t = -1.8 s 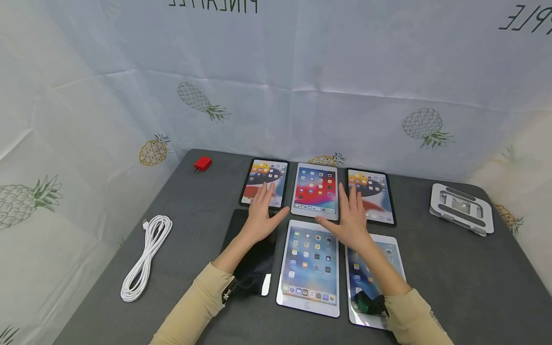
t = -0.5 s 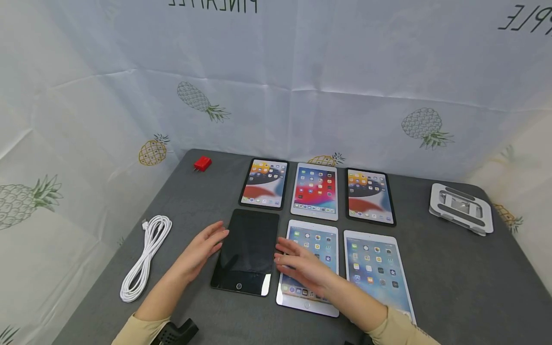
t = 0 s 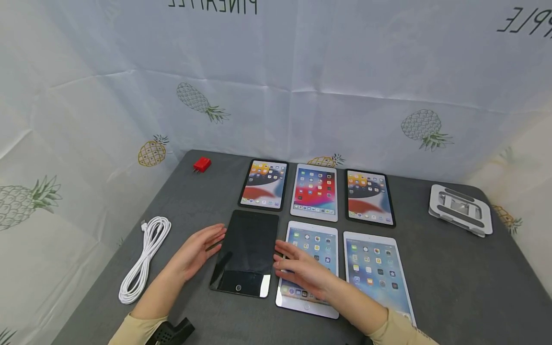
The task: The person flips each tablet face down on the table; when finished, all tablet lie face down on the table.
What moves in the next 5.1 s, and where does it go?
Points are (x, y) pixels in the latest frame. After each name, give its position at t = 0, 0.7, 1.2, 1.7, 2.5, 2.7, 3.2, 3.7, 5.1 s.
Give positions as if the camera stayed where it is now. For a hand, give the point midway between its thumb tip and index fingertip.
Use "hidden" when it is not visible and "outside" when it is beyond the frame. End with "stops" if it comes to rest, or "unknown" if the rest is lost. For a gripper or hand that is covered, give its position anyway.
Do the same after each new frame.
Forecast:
gray-backed tablet with blank black screen: (246, 251) (245, 246) (261, 241) (268, 239) (273, 239) (272, 239) (274, 238) (262, 243) (250, 251)
left hand: (218, 229) (228, 230) (259, 227) (272, 229) (270, 262) (271, 265) (272, 266) (260, 270) (249, 277)
right hand: (275, 255) (272, 257) (273, 255) (280, 209) (276, 202) (276, 202) (280, 200) (279, 208) (278, 221)

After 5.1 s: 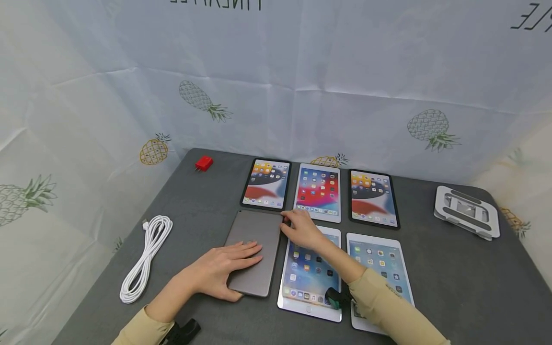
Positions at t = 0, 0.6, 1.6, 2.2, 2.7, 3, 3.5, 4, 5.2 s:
left hand: (251, 279) (251, 280) (275, 264) (290, 257) (287, 255) (284, 252) (283, 249) (280, 250) (290, 254)
right hand: (281, 222) (281, 221) (301, 214) (335, 241) (338, 252) (340, 252) (339, 252) (331, 253) (284, 224)

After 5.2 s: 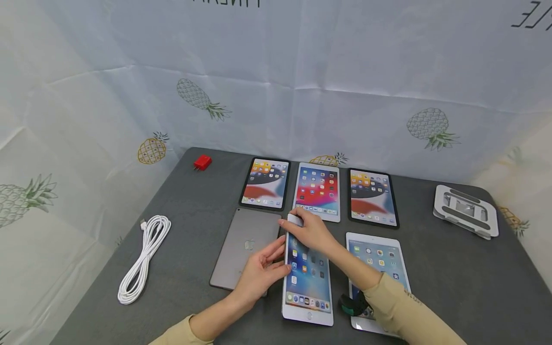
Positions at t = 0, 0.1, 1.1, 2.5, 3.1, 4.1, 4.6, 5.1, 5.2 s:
left hand: (290, 254) (292, 255) (313, 282) (335, 296) (336, 296) (336, 303) (351, 291) (345, 273) (345, 272)
right hand: (284, 224) (286, 223) (308, 208) (328, 224) (328, 229) (330, 232) (368, 238) (404, 260) (407, 261)

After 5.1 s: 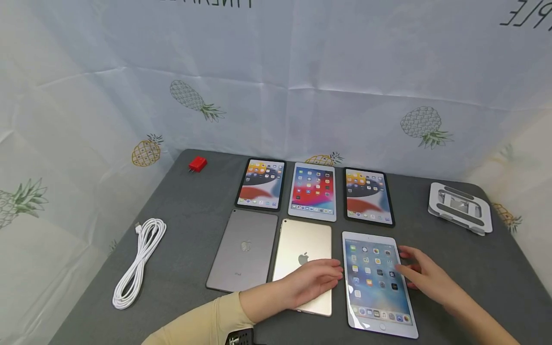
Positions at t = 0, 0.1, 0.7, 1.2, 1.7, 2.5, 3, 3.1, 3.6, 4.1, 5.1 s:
white tablet with gold back: (377, 282) (377, 282) (377, 281) (368, 277) (363, 274) (365, 274) (368, 270) (368, 270) (367, 273) (370, 273) (377, 276)
left hand: (341, 272) (341, 271) (344, 274) (348, 272) (348, 272) (356, 279) (372, 297) (373, 298) (373, 305) (371, 306) (370, 314)
right hand: (400, 258) (402, 259) (404, 261) (392, 262) (377, 244) (342, 227) (363, 214) (368, 213) (375, 217) (382, 215) (396, 225)

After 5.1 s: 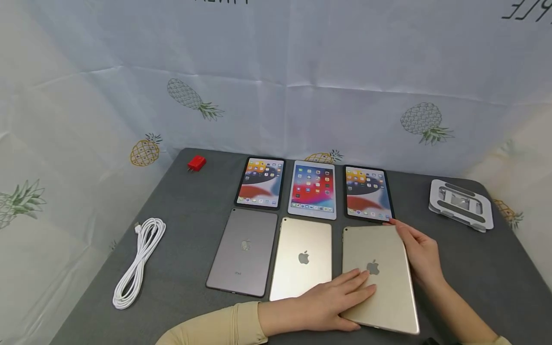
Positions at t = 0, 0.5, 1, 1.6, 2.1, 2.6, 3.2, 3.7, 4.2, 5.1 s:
right hand: (397, 223) (394, 233) (390, 238) (389, 240) (388, 240) (388, 240) (366, 232) (336, 224) (299, 218) (283, 205)

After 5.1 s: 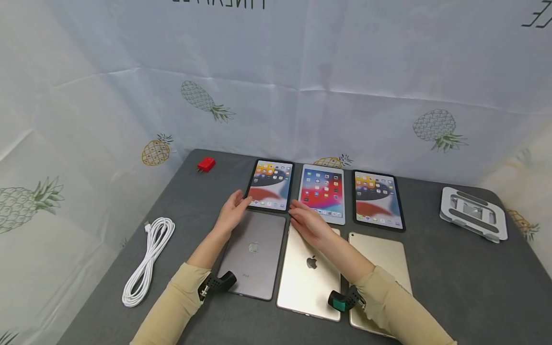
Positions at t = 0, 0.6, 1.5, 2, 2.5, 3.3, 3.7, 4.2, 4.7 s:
dark gray tablet with colorful screen: (270, 185) (270, 185) (272, 179) (279, 177) (288, 174) (293, 175) (287, 175) (278, 180) (275, 183)
left hand: (244, 195) (240, 191) (247, 188) (264, 187) (282, 189) (294, 196) (291, 197) (282, 202) (280, 204)
right hand: (292, 208) (291, 207) (290, 207) (277, 173) (281, 162) (294, 164) (298, 165) (296, 177) (295, 184)

